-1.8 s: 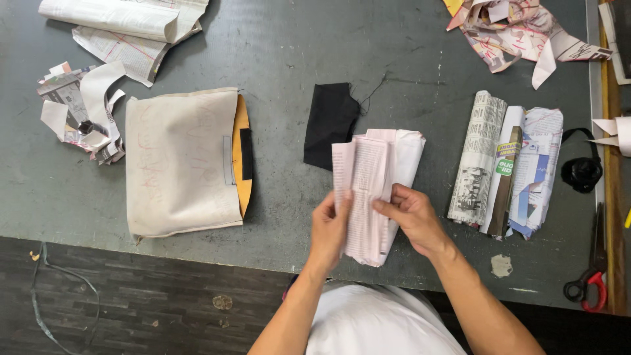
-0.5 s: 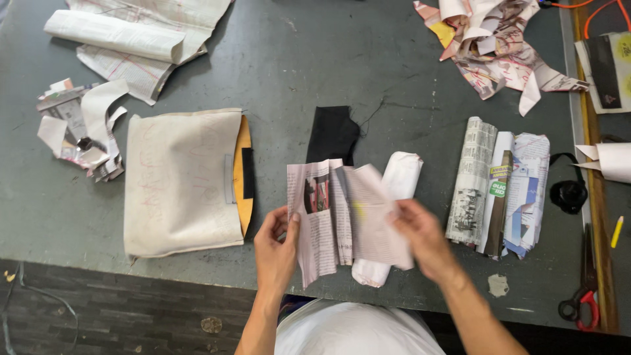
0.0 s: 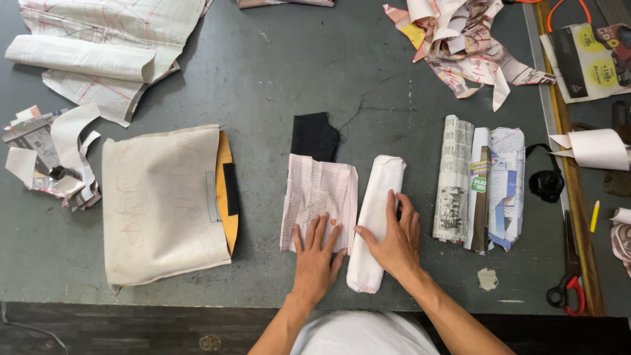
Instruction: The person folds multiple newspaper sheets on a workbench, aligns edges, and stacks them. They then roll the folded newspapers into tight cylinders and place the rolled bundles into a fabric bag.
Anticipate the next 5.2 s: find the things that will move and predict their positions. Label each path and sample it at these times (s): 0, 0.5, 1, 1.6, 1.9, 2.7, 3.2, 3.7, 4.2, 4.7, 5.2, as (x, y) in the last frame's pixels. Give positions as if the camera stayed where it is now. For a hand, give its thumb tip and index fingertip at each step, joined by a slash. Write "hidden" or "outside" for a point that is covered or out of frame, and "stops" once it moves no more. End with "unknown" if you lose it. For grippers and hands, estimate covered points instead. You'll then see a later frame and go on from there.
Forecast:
folded pink newspaper sheets: (319, 202) (297, 132) (292, 126) stops
black fabric piece: (315, 136) (308, 82) (302, 82) stops
large roll of white paper patterns: (376, 223) (363, 227) (348, 224) (358, 224) (361, 221) (356, 222) (354, 229) (356, 230) (346, 224) (337, 227) (328, 230)
left hand: (346, 249)/(338, 222) (338, 180)/(331, 158) (336, 225)/(327, 207) (330, 219)/(327, 205) (329, 223)/(324, 198) (319, 237)/(318, 215) (322, 227)/(316, 214) (347, 225)/(290, 188) (324, 221)/(280, 187) (325, 228)/(280, 191) (306, 229)/(275, 199)
right hand: (357, 230)/(392, 192) (392, 214)/(413, 194) (361, 222)/(377, 195) (376, 223)/(371, 206) (383, 221)/(373, 209) (388, 218)/(383, 207) (396, 213)/(384, 210) (387, 227)/(375, 216) (413, 208)/(420, 185) (327, 237)/(325, 215) (334, 248)/(327, 219)

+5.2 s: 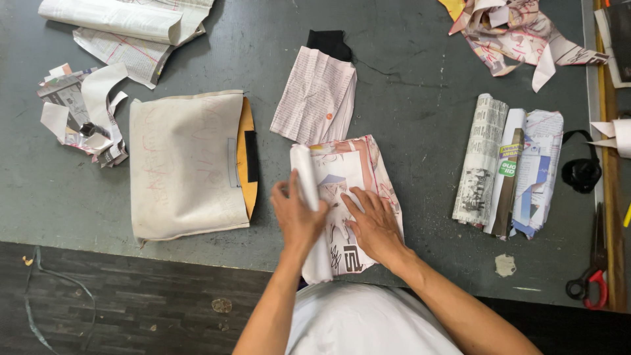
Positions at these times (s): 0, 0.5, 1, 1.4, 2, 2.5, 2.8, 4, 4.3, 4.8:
large roll of white paper patterns: (343, 207) (326, 204) (336, 200) (335, 197) (340, 205) stops
smaller bundle of folded paper patterns: hidden hidden (277, 209) (276, 206) (275, 184) (289, 184) (289, 184) (275, 190) stops
small cut paper pattern pieces: hidden hidden hidden hidden hidden (319, 179) (315, 169) (345, 160) (374, 151) (361, 177)
left hand: (321, 203)/(291, 171) (292, 205)/(268, 184) (265, 210)/(253, 185) (265, 204)/(256, 182) (273, 195)/(261, 174) (266, 188)/(253, 167) (264, 188)/(255, 170) (338, 202)/(334, 188) (316, 209)/(316, 193) (348, 201)/(323, 168)
right hand: (349, 224)/(344, 195) (344, 224)/(340, 194) (350, 228)/(339, 198) (354, 214)/(341, 193) (289, 206)/(295, 181) (338, 174)/(332, 169) (347, 169)/(339, 170) (367, 175)/(362, 181) (384, 177)/(382, 173) (372, 197)/(369, 194)

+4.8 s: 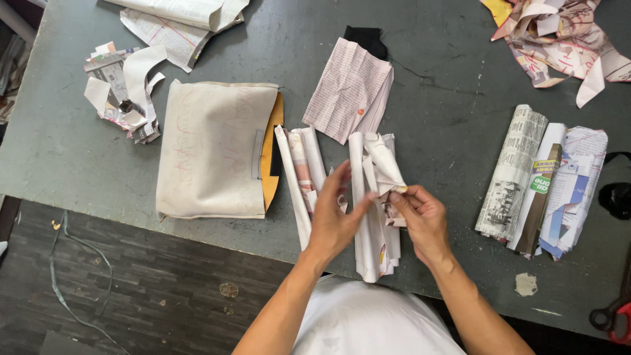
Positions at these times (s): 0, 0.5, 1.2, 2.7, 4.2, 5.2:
smaller bundle of folded paper patterns: (304, 183) (304, 183) (304, 183) (304, 183) (304, 183) (300, 199)
small cut paper pattern pieces: (385, 176) (387, 181) (394, 171) (406, 178) (416, 197) (376, 191)
left hand: (372, 200)/(348, 164) (379, 225)/(382, 207) (342, 201)/(337, 194) (376, 171)/(377, 158) (385, 211)/(393, 182) (307, 209)/(280, 180)
right hand: (395, 198)/(392, 194) (389, 199)/(398, 172) (426, 188)/(418, 169) (432, 168)/(436, 160) (450, 158)/(457, 140) (411, 177)/(405, 167)

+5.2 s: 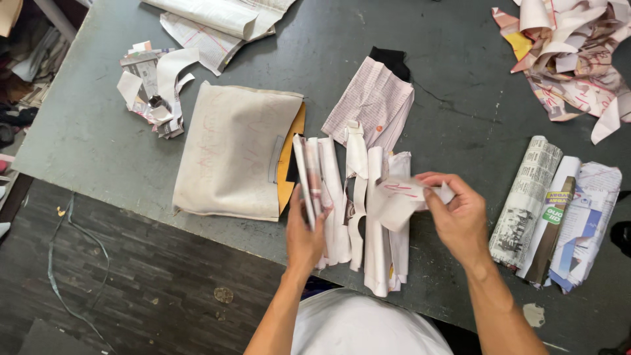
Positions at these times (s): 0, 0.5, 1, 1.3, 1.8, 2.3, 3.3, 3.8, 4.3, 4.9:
large roll of white paper patterns: (387, 227) (387, 227) (387, 227) (387, 227) (387, 227) (387, 227) (409, 219) (368, 219) (423, 221) (446, 215)
smaller bundle of folded paper patterns: (321, 202) (306, 207) (309, 212) (304, 213) (311, 210) (310, 210) (316, 207) (322, 205) (336, 208) (333, 213)
small cut paper pattern pieces: (396, 200) (343, 217) (352, 194) (347, 181) (355, 205) (357, 192) (353, 198) stops
left hand: (321, 216)/(298, 185) (301, 224)/(287, 203) (304, 222)/(299, 208) (302, 223)/(296, 209) (305, 223)/(298, 209) (305, 222)/(301, 209) (313, 222)/(299, 204) (343, 216)/(315, 204) (331, 215)/(316, 189) (321, 218)/(310, 202)
right hand: (427, 193)/(422, 184) (351, 200)/(349, 180) (350, 162)/(361, 126) (360, 149)/(356, 130) (354, 214)/(349, 182) (370, 224)/(355, 204) (400, 221)/(443, 193) (369, 215)/(381, 193) (436, 206)/(437, 195) (379, 215)/(393, 187)

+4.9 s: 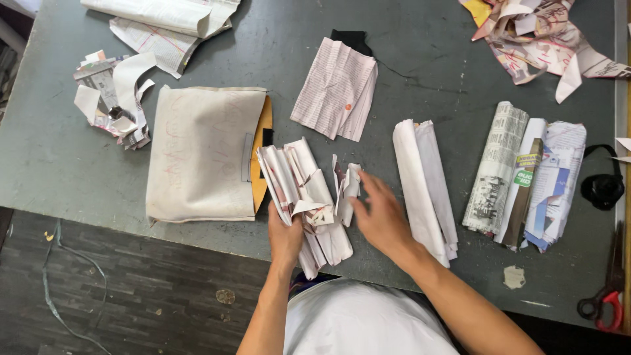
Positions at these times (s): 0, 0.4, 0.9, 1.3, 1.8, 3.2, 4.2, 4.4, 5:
large roll of white paper patterns: (424, 191) (424, 191) (424, 191) (424, 191) (424, 191) (424, 191) (410, 206) (383, 210) (370, 207)
small cut paper pattern pieces: (340, 192) (336, 192) (314, 200) (303, 189) (308, 183) hidden hidden hidden hidden
left hand: (299, 210)/(286, 195) (308, 214)/(281, 193) (299, 211)/(284, 194) (308, 213)/(283, 196) (298, 214)/(293, 199) (311, 205)/(307, 198) (381, 206)/(376, 178) (373, 214)/(359, 192) (353, 205)/(351, 197)
right hand: (354, 200)/(365, 170) (341, 185)/(352, 154) (322, 183)/(329, 147) (311, 191)/(313, 177) (315, 205)/(326, 177) (319, 201)/(319, 187) (429, 200)/(442, 184) (397, 206)/(408, 185) (362, 228)/(381, 188)

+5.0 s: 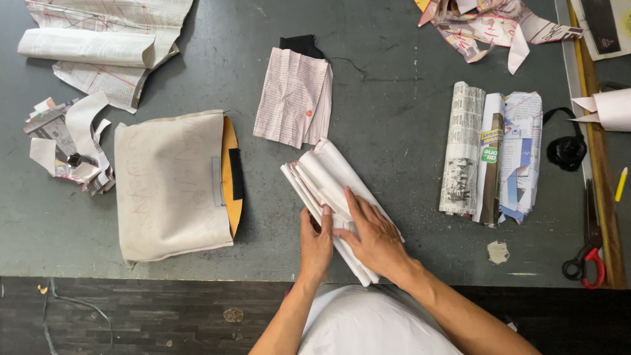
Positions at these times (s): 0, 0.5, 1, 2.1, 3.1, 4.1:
large roll of white paper patterns: (342, 209) (344, 209) (352, 203) (353, 203) (350, 203) (355, 196)
left hand: (326, 209)/(324, 202) (319, 213)/(324, 205) (319, 226)/(312, 195) (326, 236)/(325, 216) (333, 222)/(340, 202) (349, 213)/(349, 196)
right hand: (338, 231)/(350, 188) (338, 235)/(348, 192) (376, 194)/(381, 157) (348, 226)/(341, 193) (343, 238)/(349, 181) (365, 223)/(360, 198)

